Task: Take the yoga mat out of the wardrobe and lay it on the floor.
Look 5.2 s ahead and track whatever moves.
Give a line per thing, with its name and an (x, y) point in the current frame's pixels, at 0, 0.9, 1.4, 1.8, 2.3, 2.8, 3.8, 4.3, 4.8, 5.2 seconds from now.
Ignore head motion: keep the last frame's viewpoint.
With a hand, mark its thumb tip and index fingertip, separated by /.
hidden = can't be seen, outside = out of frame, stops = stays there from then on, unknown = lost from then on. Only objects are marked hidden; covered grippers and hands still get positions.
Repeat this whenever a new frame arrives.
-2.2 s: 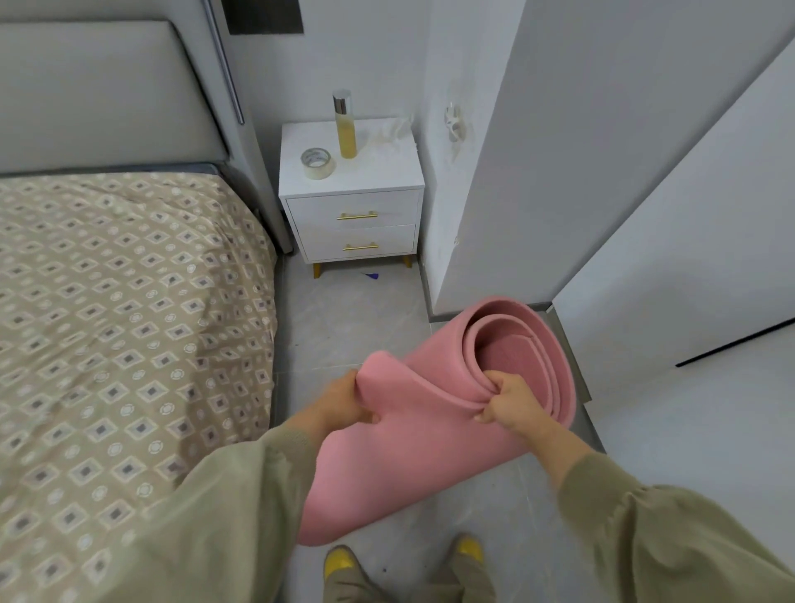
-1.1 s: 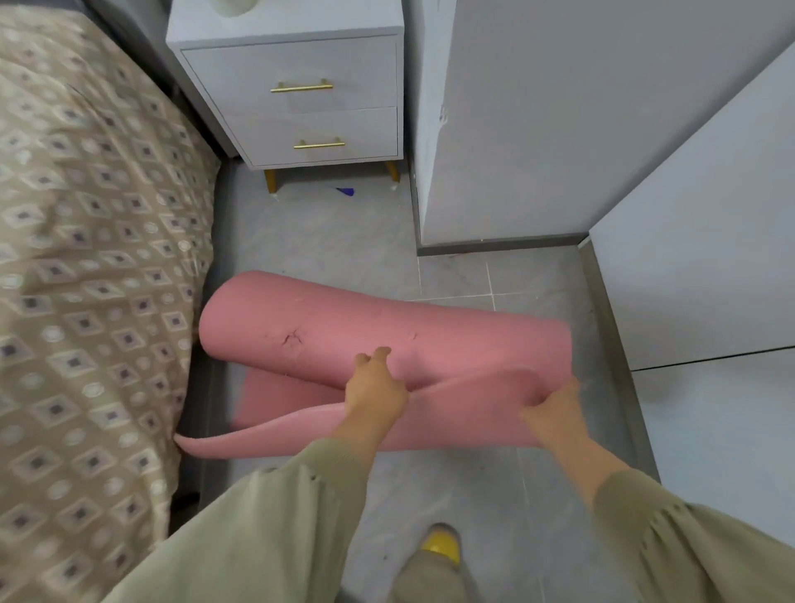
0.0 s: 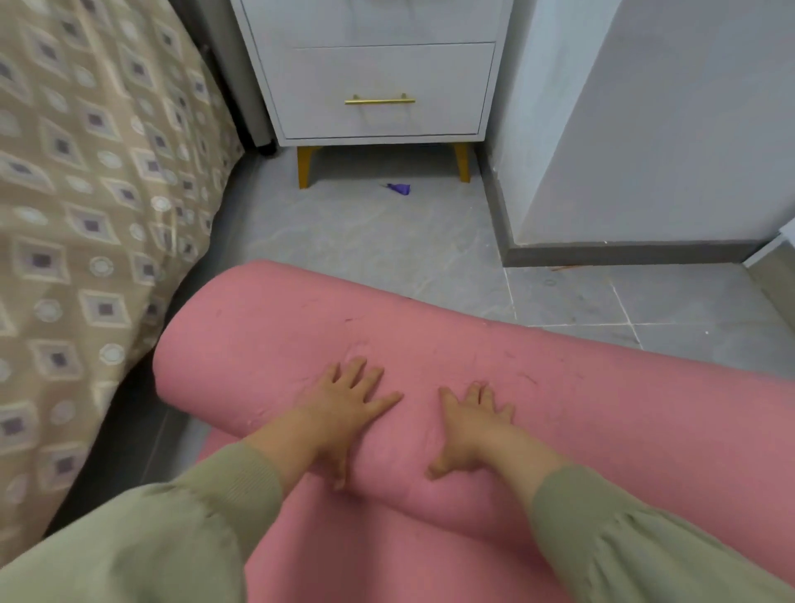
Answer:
pink yoga mat: (460, 429) (397, 419) (401, 373) (389, 364) (381, 379) (348, 396) (432, 423) (446, 525) outside outside
left hand: (342, 471)/(402, 381) (311, 391)/(340, 314) (269, 329)/(242, 290) (206, 332)/(118, 303) (215, 310)/(193, 271) (233, 276)/(241, 273) (341, 446)/(351, 406) outside outside unknown
right hand: (429, 476)/(446, 382) (407, 410)/(396, 320) (436, 363)/(439, 317) (403, 389)/(409, 296) (395, 380)/(381, 351) (446, 377)/(421, 354) (461, 576)/(437, 470) outside outside unknown

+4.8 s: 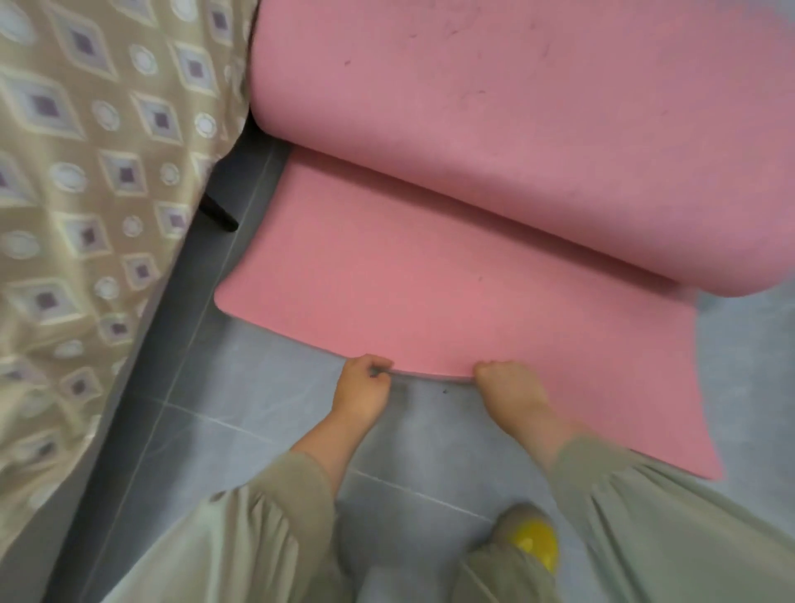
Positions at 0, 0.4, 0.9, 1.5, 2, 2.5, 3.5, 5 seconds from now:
pink yoga mat: (509, 199) (541, 279) outside outside outside outside outside outside
left hand: (378, 374)/(387, 363) (380, 492)/(389, 466) outside outside outside outside outside outside
right hand: (492, 376)/(480, 371) (562, 495)/(529, 469) outside outside outside outside outside outside

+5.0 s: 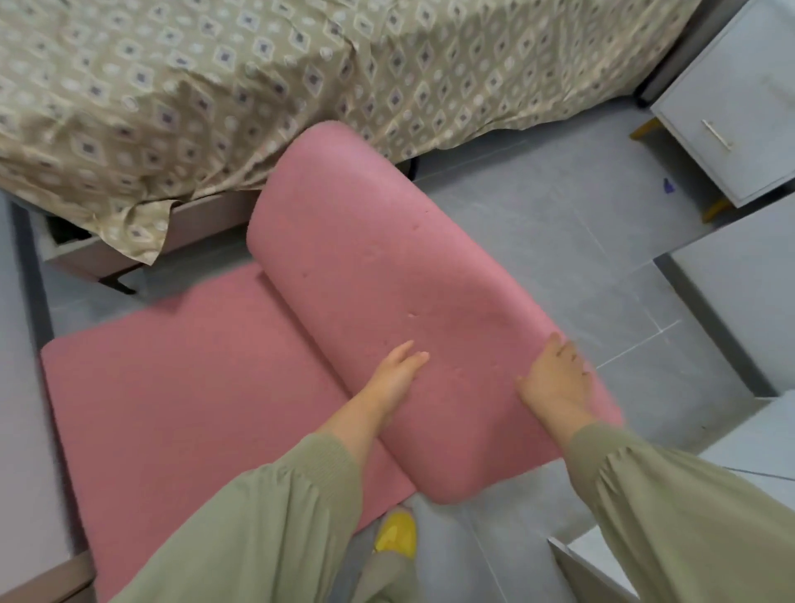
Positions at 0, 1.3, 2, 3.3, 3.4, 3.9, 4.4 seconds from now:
pink yoga mat: (335, 354) (400, 350) (398, 350) (481, 299) (493, 293) (546, 283) (547, 277)
left hand: (426, 356)/(416, 341) (420, 376)/(411, 369) (399, 375)/(381, 377) (542, 307)/(541, 301) (553, 303)/(551, 297) (602, 268)/(606, 267) (567, 288)/(568, 268)
right hand: (523, 376)/(557, 344) (453, 408)/(473, 386) (443, 416)/(459, 384) (547, 361)/(586, 325) (569, 352)/(598, 321) (613, 335)/(632, 307) (591, 325)/(612, 304)

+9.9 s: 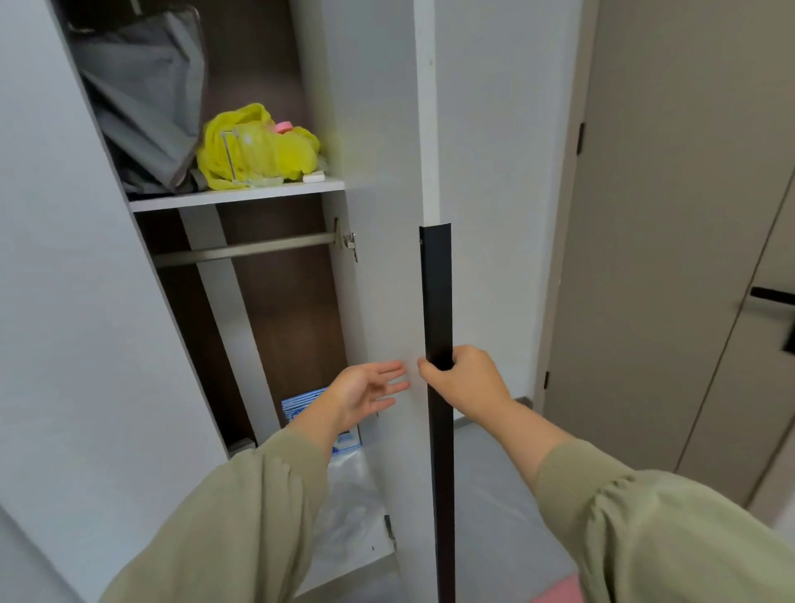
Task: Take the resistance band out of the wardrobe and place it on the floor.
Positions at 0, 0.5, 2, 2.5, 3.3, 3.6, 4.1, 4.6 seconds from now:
white wardrobe door with black handle: (397, 286) outside stops
pink resistance band: (282, 127) (282, 127) (282, 127) (274, 130) (277, 110) (263, 70) (232, 30) (203, 56)
left hand: (388, 382)/(404, 365) (337, 369)/(350, 353) (213, 81)/(240, 79) (244, 146)/(252, 141) (246, 149)/(252, 149) (240, 130)/(248, 127) (181, 33)/(187, 31) (195, 31)/(207, 45)
right hand: (420, 358)/(445, 380) (377, 424)/(389, 421) (283, 81)/(280, 89) (264, 120)/(276, 122) (282, 121)/(290, 113) (258, 76)/(284, 84) (251, 36)/(243, 46) (210, 66)/(205, 85)

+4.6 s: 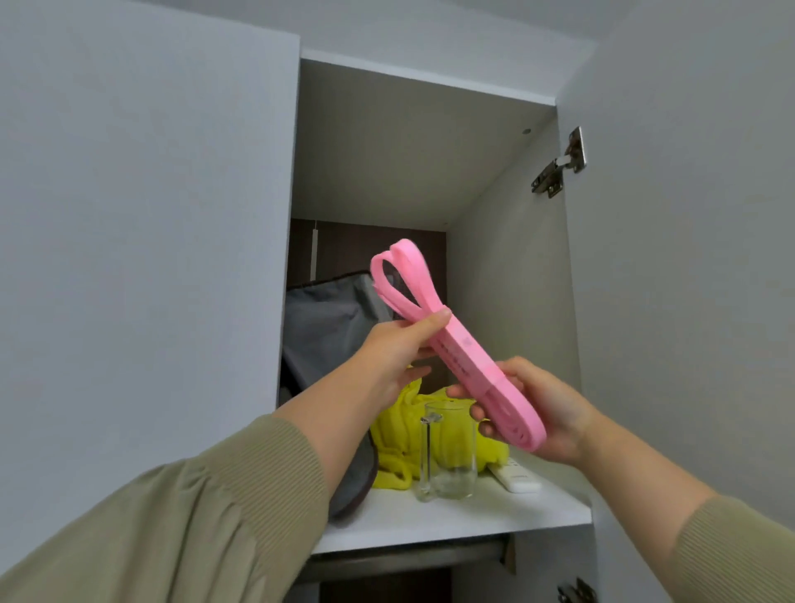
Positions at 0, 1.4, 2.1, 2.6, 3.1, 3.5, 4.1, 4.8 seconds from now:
white wardrobe door with black handle: (689, 286) hidden hidden hidden hidden outside outside outside

